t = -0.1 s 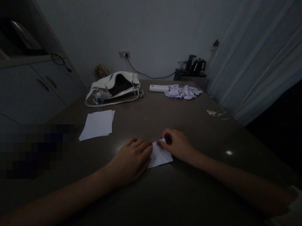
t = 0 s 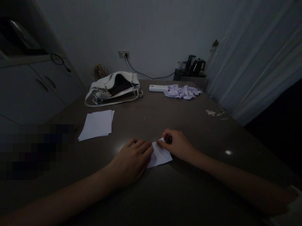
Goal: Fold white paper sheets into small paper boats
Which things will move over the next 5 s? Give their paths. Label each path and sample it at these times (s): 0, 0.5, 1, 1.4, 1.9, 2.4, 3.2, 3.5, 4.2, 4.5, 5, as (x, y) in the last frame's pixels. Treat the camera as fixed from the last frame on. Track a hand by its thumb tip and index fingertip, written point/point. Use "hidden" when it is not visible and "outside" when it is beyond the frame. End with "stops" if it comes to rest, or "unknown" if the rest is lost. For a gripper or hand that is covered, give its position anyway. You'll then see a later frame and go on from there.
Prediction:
right hand: (158, 142)/(163, 142) (160, 147)/(158, 147) (159, 149)/(157, 150) (157, 145)/(160, 146) (159, 142)/(161, 143) (156, 148)/(159, 150) (155, 154)/(156, 156) stops

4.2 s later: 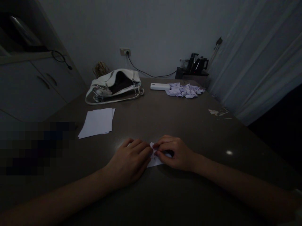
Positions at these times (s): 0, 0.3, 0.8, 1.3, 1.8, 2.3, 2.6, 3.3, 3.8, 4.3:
left hand: (149, 157)/(152, 154) (149, 158)/(151, 155) (149, 158)/(152, 151) (149, 157)/(155, 145) (148, 158)/(155, 152) (148, 157)/(154, 152) (148, 157)/(154, 152) (148, 157)/(155, 153) (149, 158)/(155, 152) (154, 171)/(156, 151)
right hand: (158, 153)/(157, 157) (157, 153)/(156, 157) (157, 154)/(157, 157) (157, 154)/(159, 158) (158, 154)/(158, 158) (155, 141)/(156, 141) (155, 141)/(158, 142) (162, 150)/(167, 148) (170, 152)/(171, 151) (160, 168)/(156, 155)

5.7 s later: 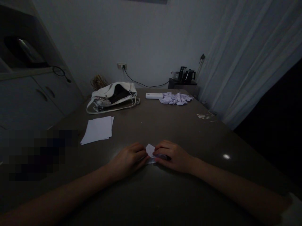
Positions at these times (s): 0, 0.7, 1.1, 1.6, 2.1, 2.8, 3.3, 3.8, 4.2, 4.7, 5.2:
folded white paper sheet: (151, 155) (152, 155) (150, 155) (150, 154) (151, 153) (152, 153) (152, 153) (155, 151) (155, 151) (156, 154) (153, 149)
left hand: (148, 158)/(148, 159) (148, 154)/(148, 155) (146, 151)/(149, 152) (146, 150)/(149, 150) (149, 155)/(148, 148) (150, 156)/(148, 148) (151, 156)/(148, 158) (150, 156)/(152, 140) (152, 157)/(153, 146) (153, 165)/(157, 150) (152, 160)/(155, 145)
right hand: (156, 161)/(153, 157) (155, 153)/(154, 153) (156, 151)/(152, 151) (157, 150)/(152, 151) (158, 150)/(153, 151) (159, 150)/(153, 142) (154, 158)/(151, 144) (156, 153)/(153, 142) (157, 144)/(154, 134) (158, 148)/(156, 139) (160, 146)/(157, 143)

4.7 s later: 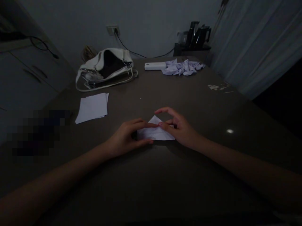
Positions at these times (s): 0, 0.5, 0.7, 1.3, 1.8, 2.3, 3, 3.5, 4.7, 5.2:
folded white paper sheet: (156, 131) (152, 126) (152, 128) (151, 126) (152, 127) (152, 129) (151, 131) (151, 130) (152, 128) (152, 128)
left hand: (152, 143)/(157, 126) (151, 137)/(154, 121) (149, 134)/(155, 122) (149, 132)/(154, 118) (150, 137)/(157, 120) (149, 132)/(150, 115) (148, 127)/(151, 122) (146, 126)/(152, 126) (150, 137)/(157, 121) (150, 137)/(156, 119)
right hand: (159, 124)/(156, 114) (160, 122)/(156, 119) (160, 124)/(154, 122) (160, 120)/(156, 116) (160, 120)/(154, 108) (160, 121)/(154, 108) (160, 122)/(154, 111) (162, 123)/(160, 124) (156, 135)/(153, 128) (156, 136)/(152, 123)

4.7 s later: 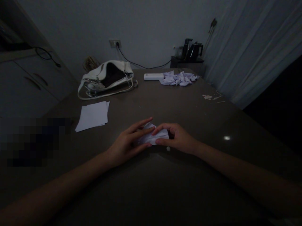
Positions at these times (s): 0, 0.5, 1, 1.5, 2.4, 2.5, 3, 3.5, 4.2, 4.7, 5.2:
folded white paper sheet: (152, 136) (152, 136) (150, 133) (149, 132) (149, 135) (149, 135) (150, 138) (149, 138) (150, 144) (148, 157) (149, 151)
left hand: (150, 145)/(156, 129) (150, 145)/(156, 128) (149, 142)/(154, 125) (149, 140)/(153, 125) (149, 139)/(153, 133) (149, 139)/(153, 135) (148, 138)/(148, 149) (148, 135)/(146, 149) (150, 141)/(155, 144) (153, 147)/(147, 157) (152, 145)/(148, 155)
right hand: (156, 143)/(153, 136) (156, 144)/(152, 132) (158, 136)/(154, 122) (158, 133)/(155, 122) (157, 135)/(152, 132) (156, 134)/(153, 133) (157, 133)/(155, 134) (158, 129)/(156, 133) (158, 130)/(157, 137) (153, 140)/(153, 146) (155, 135)/(157, 141)

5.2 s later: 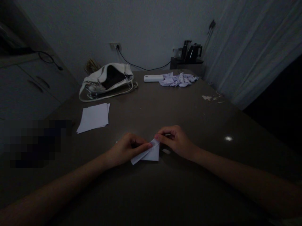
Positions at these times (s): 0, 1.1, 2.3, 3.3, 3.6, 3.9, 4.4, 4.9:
folded white paper sheet: (149, 152) (154, 153) (149, 144) (151, 128) (152, 127) (151, 134) (152, 138) (152, 138)
left hand: (152, 146)/(148, 156) (150, 149)/(146, 154) (147, 145)/(148, 142) (141, 136)/(141, 134) (140, 133)/(140, 131) (143, 137)/(143, 134) (148, 152)/(150, 145) (147, 149)/(151, 144)
right hand: (154, 136)/(157, 142) (154, 147)/(151, 147) (158, 142)/(149, 139) (164, 123)/(163, 125) (168, 120)/(164, 120) (158, 136)/(155, 131) (159, 136)/(156, 136) (161, 135)/(157, 134)

